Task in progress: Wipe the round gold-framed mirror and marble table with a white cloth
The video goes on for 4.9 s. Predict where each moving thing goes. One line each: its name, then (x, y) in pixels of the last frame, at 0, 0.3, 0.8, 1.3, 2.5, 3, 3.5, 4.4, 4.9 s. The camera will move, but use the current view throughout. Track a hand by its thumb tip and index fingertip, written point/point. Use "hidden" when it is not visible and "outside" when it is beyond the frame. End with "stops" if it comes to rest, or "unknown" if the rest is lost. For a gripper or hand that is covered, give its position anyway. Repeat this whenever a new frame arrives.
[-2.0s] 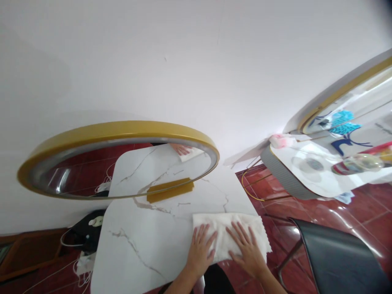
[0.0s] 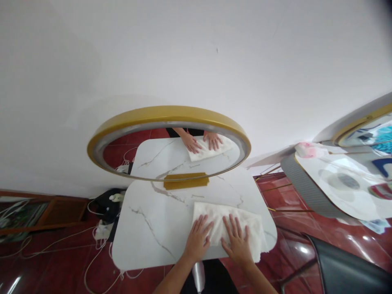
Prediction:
white cloth: (225, 226) (191, 238) (163, 244) (196, 233) (191, 226) (193, 227) (194, 225) (155, 235) (145, 197)
left hand: (207, 237)/(214, 223) (171, 257)/(178, 240) (145, 262)/(150, 245) (181, 245)/(184, 230) unknown
right hand: (224, 237)/(225, 219) (189, 254)/(189, 231) (164, 263)/(163, 240) (198, 248)/(197, 229) (196, 238)/(191, 220) (195, 236)/(191, 221) (195, 237)/(191, 220) (161, 252)/(159, 228) (148, 201)/(151, 187)

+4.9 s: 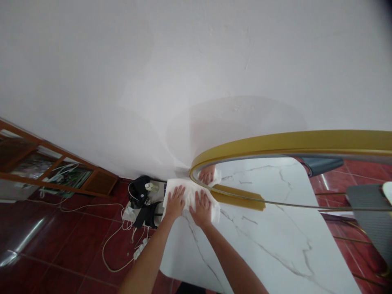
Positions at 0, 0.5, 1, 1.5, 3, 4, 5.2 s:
white cloth: (191, 200) (189, 212) (192, 255) (227, 220) (263, 252) (302, 231) (309, 292)
left hand: (181, 201)/(185, 189) (175, 217)/(182, 202) (173, 268)/(182, 246) (211, 227)/(218, 209) (243, 262)/(251, 242) (289, 245)/(286, 225) outside/(294, 292)
right hand: (193, 205)/(198, 192) (190, 224)/(195, 207) (200, 282)/(200, 251) (235, 234)/(234, 215) (279, 274)/(274, 250) (310, 240)/(312, 223) outside/(319, 287)

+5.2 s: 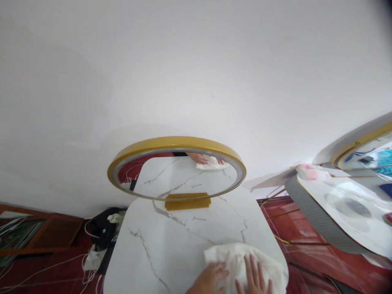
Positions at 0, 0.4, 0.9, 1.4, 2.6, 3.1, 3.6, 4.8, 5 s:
white cloth: (242, 267) (211, 255) (204, 229) (189, 221) (185, 221) (186, 223) (205, 225) (169, 174) (168, 185)
left hand: outside/(231, 273) (191, 255)/(196, 252) (170, 220)/(172, 205) (168, 220)/(173, 204) (166, 219)/(173, 204) (166, 219)/(173, 204) (166, 220)/(171, 206) (125, 172)/(130, 151) (126, 173)/(131, 151)
right hand: (238, 279)/(248, 259) (206, 259)/(210, 239) (206, 229)/(208, 216) (187, 221)/(188, 208) (182, 222)/(181, 209) (188, 224)/(183, 211) (208, 224)/(209, 212) (158, 188)/(148, 172) (156, 196)/(143, 186)

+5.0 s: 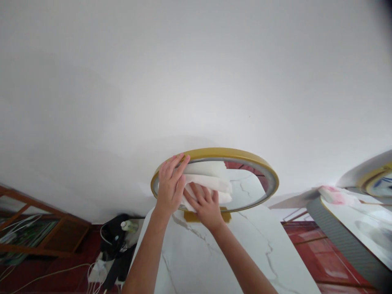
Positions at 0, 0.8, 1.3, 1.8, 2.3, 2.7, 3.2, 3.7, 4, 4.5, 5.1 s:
white cloth: (205, 192) (211, 193) (202, 210) (230, 190) (210, 188) (228, 190) (226, 208) (212, 213) (236, 210) (200, 208) (186, 207)
left hand: (184, 176)/(188, 158) (185, 174)/(188, 157) (186, 175)/(188, 158) (187, 175)/(188, 158) (187, 176)/(188, 158) (188, 175)/(189, 158) (181, 193)/(186, 187) (192, 203)/(196, 203) (192, 202)/(195, 201) (188, 215)/(187, 215) (176, 211)/(174, 207)
right hand: (193, 202)/(184, 191) (201, 205)/(199, 190) (199, 214)/(192, 209) (232, 196)/(232, 182) (206, 197)/(199, 184) (225, 196)/(226, 184) (226, 213)/(225, 202) (213, 218)/(208, 204) (233, 213)/(234, 203) (198, 215)/(196, 203) (183, 223)/(181, 206)

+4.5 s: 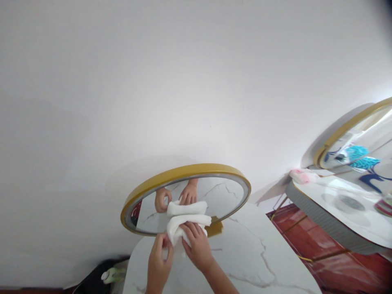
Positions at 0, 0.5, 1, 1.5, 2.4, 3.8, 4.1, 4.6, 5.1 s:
white cloth: (186, 230) (169, 234) (167, 232) (210, 228) (217, 203) (209, 181) (178, 178) (201, 179) (185, 179)
left hand: (173, 243)/(172, 242) (159, 242)/(157, 237) (159, 236)/(152, 232) (205, 227)/(203, 224) (214, 218)/(201, 203) (157, 200)/(152, 179) (157, 201)/(153, 182) (156, 198)/(153, 178) (153, 200)/(150, 180)
right hand: (184, 239)/(179, 225) (166, 256)/(161, 236) (170, 252)/(166, 231) (216, 241)/(210, 224) (215, 217)/(217, 202) (217, 179)/(216, 161) (159, 198)/(158, 168) (196, 179)/(195, 158) (168, 188)/(165, 168)

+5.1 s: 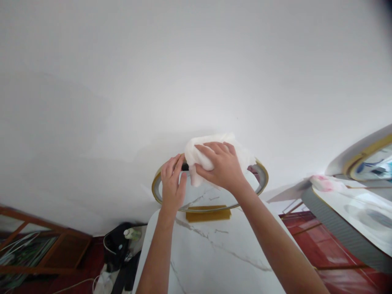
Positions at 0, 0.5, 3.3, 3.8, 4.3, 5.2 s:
white cloth: (214, 158) (205, 159) hidden hidden (236, 223) (261, 201)
left hand: (185, 172)/(182, 156) (154, 194)/(150, 184) (167, 213)/(167, 205) (178, 217)/(177, 212) (214, 219)/(214, 215) unknown
right hand: (199, 163)/(198, 147) (190, 167)/(186, 152) unknown

